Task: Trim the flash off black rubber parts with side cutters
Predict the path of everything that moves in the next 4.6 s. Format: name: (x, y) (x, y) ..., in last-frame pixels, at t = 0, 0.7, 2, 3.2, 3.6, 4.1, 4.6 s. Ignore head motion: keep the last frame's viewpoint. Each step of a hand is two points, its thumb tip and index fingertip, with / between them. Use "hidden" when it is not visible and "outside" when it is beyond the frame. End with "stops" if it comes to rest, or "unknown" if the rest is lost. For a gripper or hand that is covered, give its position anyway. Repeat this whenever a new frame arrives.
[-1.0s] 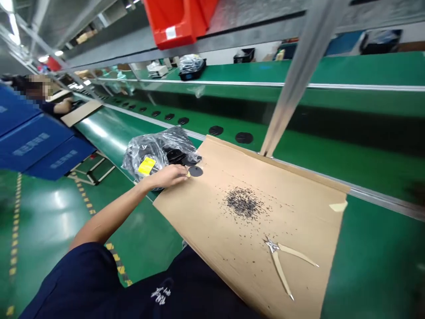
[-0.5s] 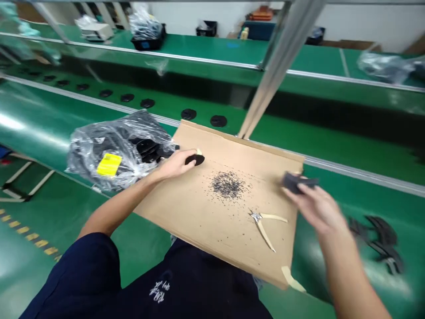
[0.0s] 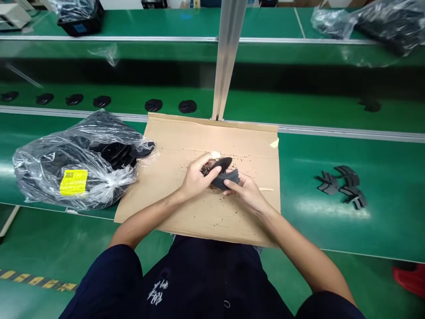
cream-handled side cutters: (260, 189) (260, 189) (250, 197) (243, 205) (246, 195) (231, 211) (246, 204)
black oval disc: (221, 165) (224, 181) (216, 194) (217, 202) (216, 188) (220, 197) (224, 203)
curved black rubber part: (227, 179) (231, 185) (216, 192) (217, 201) (216, 188) (220, 196) (223, 201)
left hand: (220, 166)/(222, 160) (228, 181)/(230, 167) (222, 196)/(228, 185) (226, 210)/(225, 198) (225, 193)/(226, 184) (223, 196)/(229, 190) (221, 202)/(230, 193)
right hand: (222, 180)/(220, 171) (226, 183)/(221, 183) (235, 208)/(235, 184) (238, 205)/(234, 196) (240, 198)/(242, 185) (233, 202)/(226, 199) (242, 198)/(238, 189)

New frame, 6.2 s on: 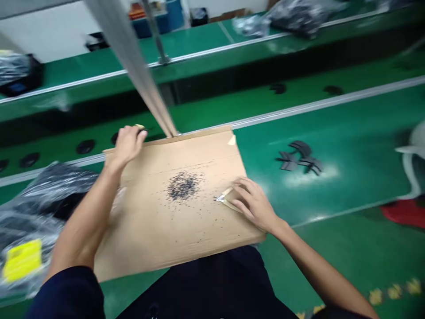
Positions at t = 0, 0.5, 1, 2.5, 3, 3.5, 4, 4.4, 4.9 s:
cream-handled side cutters: (229, 198) (221, 193) (221, 193) (221, 193) (221, 193) (221, 193) (221, 193) (221, 193) (219, 197)
black oval disc: (138, 135) (116, 148) stops
curved black rubber part: (138, 135) (116, 148) stops
black oval disc: hidden hidden (108, 179) (157, 201) (166, 203) (162, 220) (170, 220) (172, 217) (156, 215)
curved black rubber part: (287, 160) (285, 161) (241, 162) (196, 198) (197, 198) (200, 209) (206, 213) (206, 212) (188, 210)
left hand: (150, 132)/(147, 137) (143, 153)/(142, 151) (107, 190)/(106, 182) (170, 194)/(166, 185) (179, 199)/(172, 194) (184, 217)/(183, 203) (184, 221)/(189, 209) (191, 217)/(191, 208) (184, 214)/(183, 200)
right hand: (234, 200)/(229, 188) (277, 153)/(278, 157) (230, 153)/(231, 157) (179, 204)/(183, 197) (179, 206)/(184, 196) (190, 210)/(190, 207) (193, 214)/(194, 213) (190, 215)/(197, 212) (212, 213)/(208, 187)

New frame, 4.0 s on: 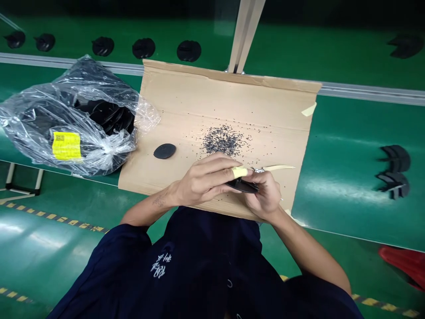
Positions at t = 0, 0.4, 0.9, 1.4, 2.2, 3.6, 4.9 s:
cream-handled side cutters: (271, 170) (271, 170) (269, 175) (264, 182) (257, 184) (261, 174) (258, 182)
black oval disc: (242, 185) (243, 183) (221, 173) (223, 175) (222, 179) (215, 163) (230, 182)
curved black rubber part: (244, 184) (244, 182) (222, 170) (224, 173) (223, 177) (215, 161) (229, 180)
left hand: (238, 188)/(250, 178) (244, 187)/(247, 177) (231, 178)/(236, 163) (235, 185)/(236, 170) (232, 188)/(235, 174) (227, 165)/(224, 158) (222, 178)/(234, 171)
right hand: (237, 182)/(239, 181) (237, 182)/(241, 181) (248, 187)/(258, 159) (256, 188)/(253, 168) (250, 188)/(248, 170) (241, 177)/(245, 164) (253, 179)/(250, 168)

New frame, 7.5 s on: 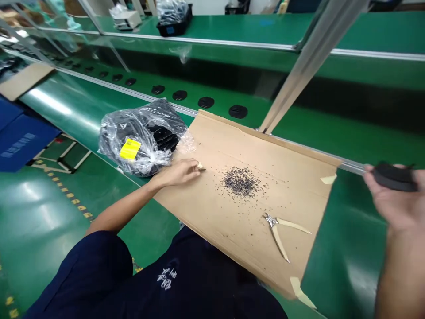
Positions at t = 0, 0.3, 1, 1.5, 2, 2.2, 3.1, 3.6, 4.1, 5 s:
black oval disc: (199, 168) (231, 203) (245, 208) (249, 210) (250, 211) (250, 212) (247, 223) (247, 225) (241, 222) (235, 221)
curved black rubber part: (394, 176) (277, 204) (276, 222) (263, 220) (263, 219) (262, 219) (251, 220) (250, 221) (246, 218) (240, 214)
left hand: (202, 172)/(201, 171) (230, 176)/(231, 178) (245, 211)/(247, 203) (249, 210)/(254, 197) (247, 210)/(252, 197) (246, 211)/(252, 199) (247, 227)/(255, 217) (246, 227)/(255, 220) (251, 232)/(254, 223) (240, 215)/(243, 220)
right hand: (389, 163)/(389, 186) (278, 202)/(276, 197) (267, 217)/(266, 207) (252, 214)/(249, 209) (251, 212)/(252, 213) (251, 213)/(253, 215) (249, 223)/(244, 220) (246, 223)/(245, 225) (242, 224)/(244, 224) (240, 225)/(242, 222)

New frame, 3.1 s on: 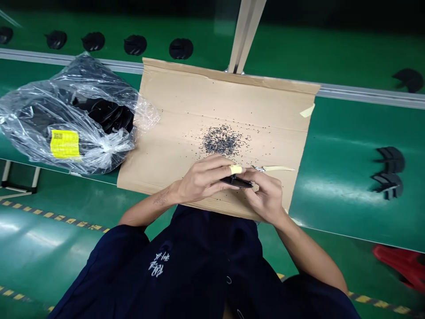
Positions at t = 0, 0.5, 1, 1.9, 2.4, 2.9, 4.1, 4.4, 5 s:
cream-handled side cutters: (270, 170) (270, 170) (270, 170) (270, 170) (270, 170) (268, 177) (257, 175) (255, 170) (259, 184)
black oval disc: (236, 182) (237, 184) (230, 184) (226, 187) (230, 176) (218, 173) (223, 168) (223, 167) (219, 175)
curved black rubber part: (239, 181) (239, 183) (232, 182) (230, 184) (231, 174) (220, 170) (223, 167) (225, 168) (220, 174)
left hand: (237, 185)/(243, 173) (237, 186)/(245, 176) (243, 190)/(244, 179) (227, 177)/(233, 179) (227, 178)/(239, 174) (225, 174)/(227, 163) (228, 173)/(232, 163) (231, 168)/(224, 157) (227, 177)/(232, 168)
right hand: (239, 180)/(233, 180) (237, 181)/(236, 183) (231, 185)/(235, 183) (231, 186)/(231, 182) (235, 178)/(235, 175) (269, 184)/(269, 167) (251, 179)/(253, 166) (240, 174)/(247, 163) (251, 185)/(250, 169)

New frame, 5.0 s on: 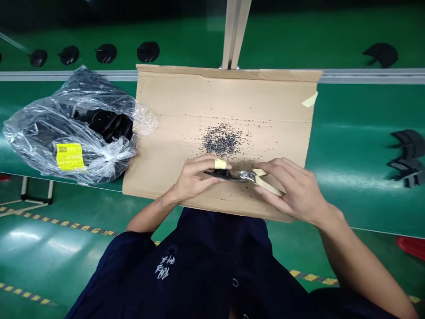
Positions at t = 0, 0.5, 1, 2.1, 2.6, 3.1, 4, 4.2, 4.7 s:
cream-handled side cutters: (263, 182) (259, 182) (256, 186) (285, 182) (279, 172) stops
black oval disc: (221, 175) (228, 184) (229, 187) (208, 48) (185, 44) stops
curved black rubber part: (222, 174) (228, 182) (229, 186) (208, 48) (185, 44) stops
curved black rubber part: (381, 55) (381, 55) (381, 55) (381, 55) (413, 30) (396, 59) (222, 158) (225, 164) (229, 161)
black oval disc: hidden hidden hidden hidden hidden hidden (192, 147) (205, 150) (208, 156)
left hand: (228, 177)/(233, 168) (228, 180)/(238, 173) (228, 187)/(237, 175) (206, 48)/(208, 42) (190, 159)/(193, 157) (117, 116)/(120, 118) (188, 143)/(187, 137) (206, 147)/(206, 132) (209, 152)/(206, 142)
right hand: (254, 183)/(252, 166) (250, 185)/(249, 168) (251, 187)/(247, 174) (289, 173)/(285, 159) (407, 12)/(380, 51) outside/(379, 50) (214, 160)/(216, 150) (215, 166)/(217, 157) (219, 163)/(223, 157)

